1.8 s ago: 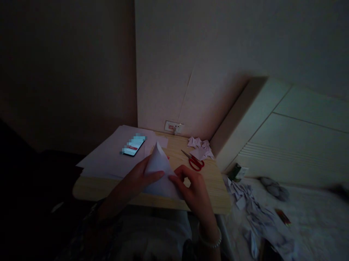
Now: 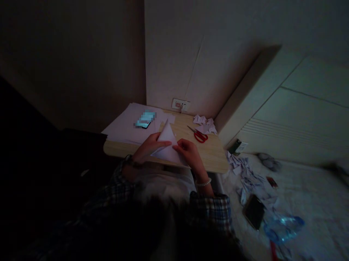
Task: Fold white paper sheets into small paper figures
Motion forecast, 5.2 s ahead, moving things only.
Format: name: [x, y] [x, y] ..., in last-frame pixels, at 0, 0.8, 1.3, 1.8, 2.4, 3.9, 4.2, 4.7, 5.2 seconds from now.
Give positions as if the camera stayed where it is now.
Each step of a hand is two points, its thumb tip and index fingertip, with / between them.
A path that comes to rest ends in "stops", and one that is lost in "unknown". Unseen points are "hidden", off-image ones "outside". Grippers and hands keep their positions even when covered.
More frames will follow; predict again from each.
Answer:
white paper folded into a triangle: [167, 143] [171, 145] [172, 146] [173, 144] [172, 147] [171, 149] [171, 146] [167, 151] [166, 154]
right hand: [172, 147]/[177, 151] [177, 141]/[178, 147] [177, 143]/[176, 147] [178, 142]/[178, 147] [177, 143]/[178, 147] [176, 144]/[176, 148] [176, 144]/[176, 148] [171, 147]/[173, 151] [170, 149]/[172, 153]

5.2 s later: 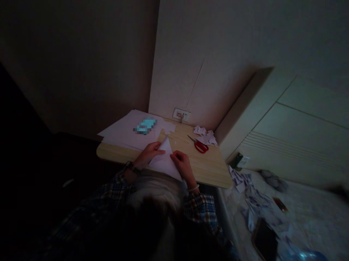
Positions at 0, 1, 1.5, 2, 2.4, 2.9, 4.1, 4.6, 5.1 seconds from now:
white paper folded into a triangle: [165, 159] [165, 160] [164, 158] [174, 152] [175, 151] [175, 150] [173, 149] [173, 149] [174, 147]
left hand: [168, 152]/[165, 148] [166, 144]/[164, 141] [169, 134]/[163, 139] [169, 151]/[163, 151] [168, 150]/[162, 150] [166, 148]/[163, 148] [165, 143]/[163, 139] [167, 144]/[163, 146] [166, 143]/[162, 146]
right hand: [171, 155]/[172, 159] [170, 155]/[172, 160] [170, 155]/[173, 160] [180, 150]/[180, 155] [181, 150]/[181, 155] [182, 149]/[181, 152] [179, 149]/[178, 155] stops

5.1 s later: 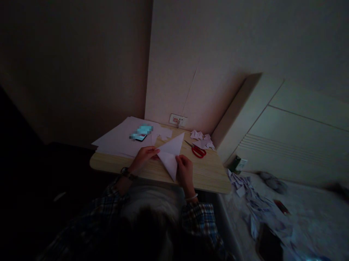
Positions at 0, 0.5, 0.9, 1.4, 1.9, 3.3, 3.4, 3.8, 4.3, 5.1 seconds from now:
white paper folded into a triangle: [171, 154] [172, 155] [170, 152] [167, 148] [167, 143] [171, 145] [171, 145] [169, 144] [168, 142] [165, 141]
left hand: [163, 150]/[159, 154] [165, 155]/[161, 155] [164, 153]/[159, 154] [159, 148]/[156, 151] [163, 152]/[155, 157] [171, 156]/[164, 159] stops
right hand: [176, 156]/[175, 163] [178, 156]/[176, 162] [174, 157]/[173, 162] [176, 157]/[174, 161] [186, 154]/[184, 153] [171, 155]/[173, 160] [174, 154]/[175, 159] [192, 143]/[192, 149] [165, 156]/[166, 158] [166, 157]/[166, 159]

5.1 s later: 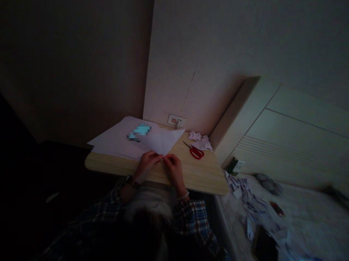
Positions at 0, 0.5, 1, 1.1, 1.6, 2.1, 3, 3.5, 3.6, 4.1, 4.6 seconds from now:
white paper folded into a triangle: [163, 141] [164, 143] [165, 143] [164, 144] [162, 145] [169, 141] [162, 148] [164, 151] [164, 150] [160, 151] [164, 148]
left hand: [167, 155]/[161, 158] [166, 155]/[161, 159] [164, 155]/[159, 158] [163, 155]/[158, 158] [143, 137]/[140, 137] [150, 144]/[147, 143] [161, 151]/[156, 145] [161, 153]/[165, 151] [162, 151]/[164, 152] [159, 145]/[155, 142] [165, 148]/[160, 145]
right hand: [163, 157]/[163, 160] [163, 157]/[164, 161] [162, 158]/[163, 161] [162, 158]/[164, 162] [161, 159]/[163, 164] [165, 156]/[166, 162] [168, 158]/[165, 156] [168, 152]/[165, 151] [167, 151]/[165, 150] [175, 153]/[174, 156] [176, 152]/[180, 149]

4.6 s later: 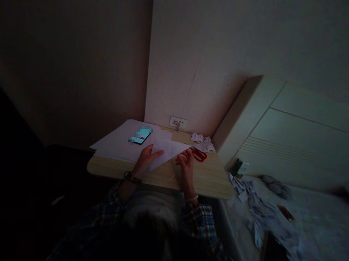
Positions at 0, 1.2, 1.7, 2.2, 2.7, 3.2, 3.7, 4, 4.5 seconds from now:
white paper folded into a triangle: [166, 151] [170, 157] [168, 157] [169, 158] [170, 160] [168, 160] [166, 162] stops
left hand: [166, 151]/[162, 148] [171, 157]/[167, 153] [163, 152]/[158, 156] [161, 152]/[158, 156] [164, 157]/[160, 159] [163, 155]/[159, 157] stops
right hand: [179, 155]/[182, 151] [176, 155]/[174, 156] [171, 158]/[170, 156] [173, 158]/[170, 161] [173, 159]/[173, 164] [172, 160]/[171, 165] stops

